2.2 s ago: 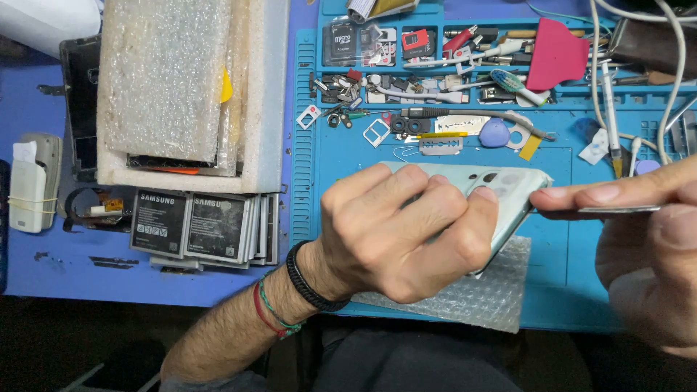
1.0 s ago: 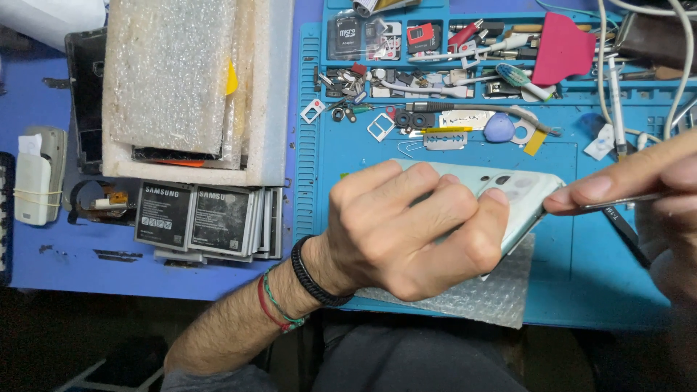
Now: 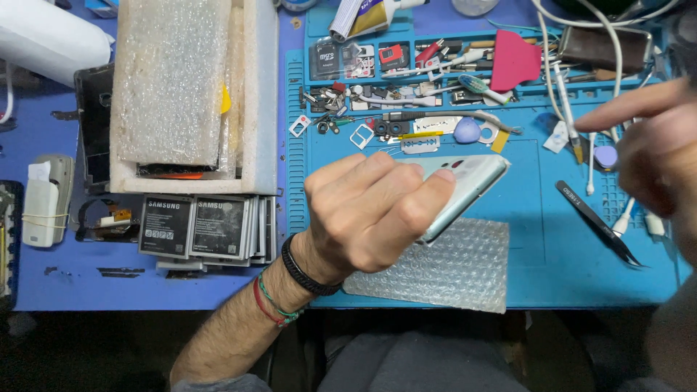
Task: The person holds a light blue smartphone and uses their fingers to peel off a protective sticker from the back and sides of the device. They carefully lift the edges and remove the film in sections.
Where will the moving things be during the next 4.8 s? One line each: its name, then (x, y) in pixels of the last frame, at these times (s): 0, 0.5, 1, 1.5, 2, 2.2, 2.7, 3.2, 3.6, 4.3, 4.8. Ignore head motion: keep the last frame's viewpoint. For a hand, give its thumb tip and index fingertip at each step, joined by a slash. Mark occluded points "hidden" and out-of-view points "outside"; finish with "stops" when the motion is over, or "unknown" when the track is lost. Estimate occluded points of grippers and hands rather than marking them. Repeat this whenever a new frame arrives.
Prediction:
light blue smartphone with tape strips: (452, 191) (463, 213) (422, 199) (455, 193) (467, 231) (448, 193) (474, 188) (401, 147) (426, 169) (409, 154) (394, 145)
metal scalpel: (580, 222) (610, 290) stops
left hand: (432, 187)/(445, 181) (466, 193)/(472, 198) (409, 117)/(405, 124) (433, 118)/(433, 100) (462, 150)/(474, 144) (428, 123)/(436, 127) (497, 199)/(506, 129) (422, 127)/(397, 98) (453, 154)/(427, 119) (431, 133)/(407, 104) (413, 123)/(390, 95)
right hand: (634, 116)/(575, 118) (624, 229)/(635, 233) (575, 255)/(583, 229) (472, 170)/(473, 163) (469, 140)/(439, 160) (473, 201)/(468, 170) (508, 203)/(517, 208) (466, 204)/(446, 175) (470, 153)/(476, 210) (463, 194)/(468, 213) (460, 213)/(456, 203)

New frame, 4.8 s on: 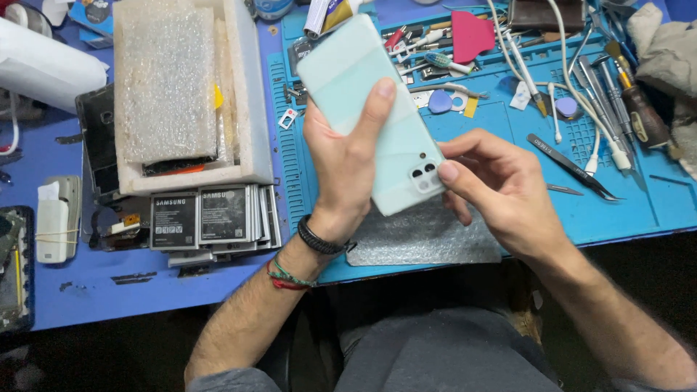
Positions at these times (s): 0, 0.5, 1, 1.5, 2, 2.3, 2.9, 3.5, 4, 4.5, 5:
light blue smartphone with tape strips: (372, 114) (372, 113) (377, 115) (396, 122) (406, 130) (388, 122) (404, 128) (381, 118) (391, 124) (401, 126) (382, 116)
left hand: (385, 88)/(363, 71) (381, 87)/(367, 75) (391, 92)/(362, 72) (409, 98)/(395, 87) (423, 110)/(396, 89) (395, 95)/(377, 83) (419, 108)/(393, 87) (390, 91)/(372, 80) (404, 99)/(376, 86) (419, 105)/(389, 86) (397, 93)/(366, 77)
right hand: (441, 169)/(438, 161) (445, 177)/(434, 161) (439, 156)/(444, 162) (436, 131)/(461, 173) (445, 114)/(468, 174) (440, 161)/(446, 175) (439, 125)/(468, 176) (446, 174)/(439, 168) (439, 148)/(457, 176) (442, 125)/(474, 174) (450, 164)/(445, 167)

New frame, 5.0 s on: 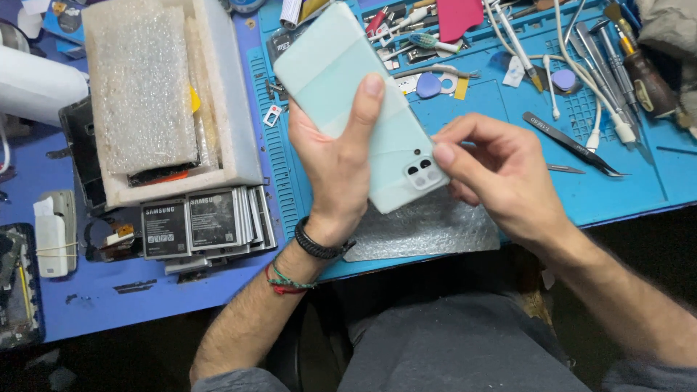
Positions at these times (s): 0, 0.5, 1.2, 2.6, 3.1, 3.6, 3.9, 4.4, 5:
light blue smartphone with tape strips: (362, 108) (368, 111) (361, 109) (372, 115) (372, 116) (371, 115) (369, 116) (370, 115) (376, 116)
left hand: (372, 83)/(342, 67) (377, 85)/(350, 70) (368, 80)/(344, 66) (387, 90)/(363, 76) (385, 90)/(362, 76) (384, 91)/(363, 78) (383, 90)/(365, 76) (386, 89)/(365, 76) (392, 92)/(367, 76)
right hand: (436, 152)/(433, 156) (429, 140)/(443, 163) (448, 155)/(448, 161) (441, 129)/(450, 153) (441, 143)/(450, 159) (447, 151)/(453, 167) (445, 147)/(453, 167) (444, 148)/(453, 167) (444, 135)/(451, 153)

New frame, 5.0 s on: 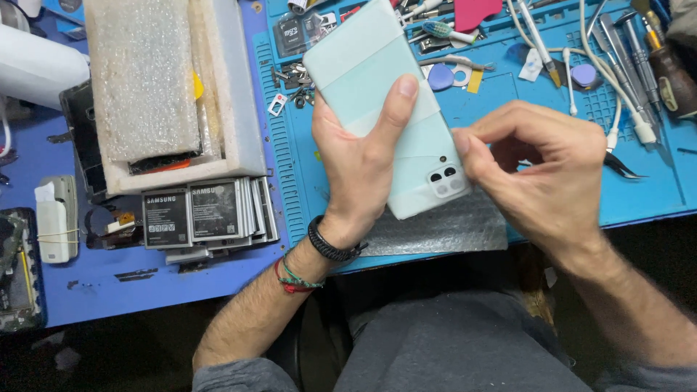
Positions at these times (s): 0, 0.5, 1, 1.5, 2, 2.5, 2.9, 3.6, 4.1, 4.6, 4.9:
left hand: (407, 84)/(380, 65) (408, 86)/(384, 70) (404, 84)/(380, 68) (398, 81)/(376, 68) (408, 85)/(381, 65) (398, 81)/(377, 67) (412, 88)/(390, 71) (407, 85)/(383, 69) (421, 93)/(390, 71) (406, 87)/(380, 69) (406, 85)/(386, 73)
right hand: (458, 130)/(465, 150) (461, 135)/(468, 157) (459, 143)/(466, 157) (459, 151)/(465, 167) (447, 116)/(457, 141) (455, 143)/(464, 162) (454, 125)/(464, 148) (459, 147)/(468, 169) (451, 110)/(465, 136) (453, 138)/(463, 154) (460, 146)/(470, 169)

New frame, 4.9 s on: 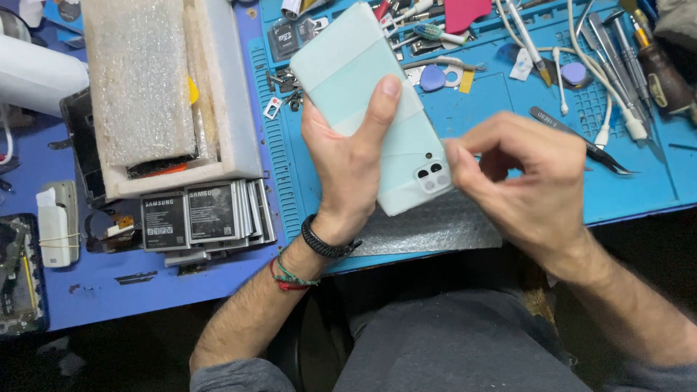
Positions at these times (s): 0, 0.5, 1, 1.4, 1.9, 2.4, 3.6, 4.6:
light blue smartphone with tape strips: (372, 109) (383, 108) (398, 121) (373, 107) (366, 105) (375, 110) (367, 109) (380, 111)
left hand: (390, 83)/(372, 72) (396, 85)/(374, 67) (412, 97)/(391, 81) (386, 83)/(363, 67) (375, 77)/(351, 64) (396, 89)/(360, 70) (388, 85)/(361, 70) (403, 94)/(370, 69)
right hand: (447, 143)/(458, 165) (473, 155)/(451, 134) (427, 99)/(473, 160) (441, 160)/(445, 158) (451, 152)/(447, 147) (445, 134)/(455, 143) (448, 153)/(456, 158) (444, 127)/(453, 135)

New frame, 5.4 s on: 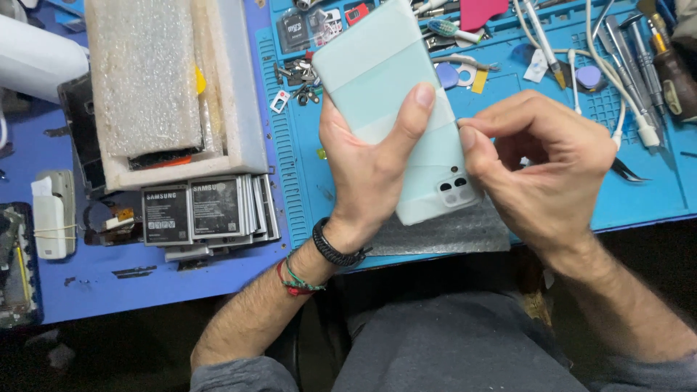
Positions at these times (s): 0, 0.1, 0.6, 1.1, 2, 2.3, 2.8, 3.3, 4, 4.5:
left hand: (425, 94)/(388, 66) (414, 89)/(385, 67) (418, 90)/(395, 73) (411, 87)/(387, 71) (423, 94)/(400, 76) (413, 91)/(395, 79) (410, 83)/(385, 65) (422, 94)/(393, 71) (400, 81)/(381, 66) (409, 86)/(385, 72)
right hand: (461, 125)/(471, 131) (464, 152)/(469, 154) (458, 117)/(464, 126) (462, 148)/(468, 152) (459, 126)/(467, 135) (454, 125)/(460, 136) (473, 174)/(457, 138) (446, 137)/(472, 175) (458, 185)/(461, 175) (452, 153)/(479, 176)

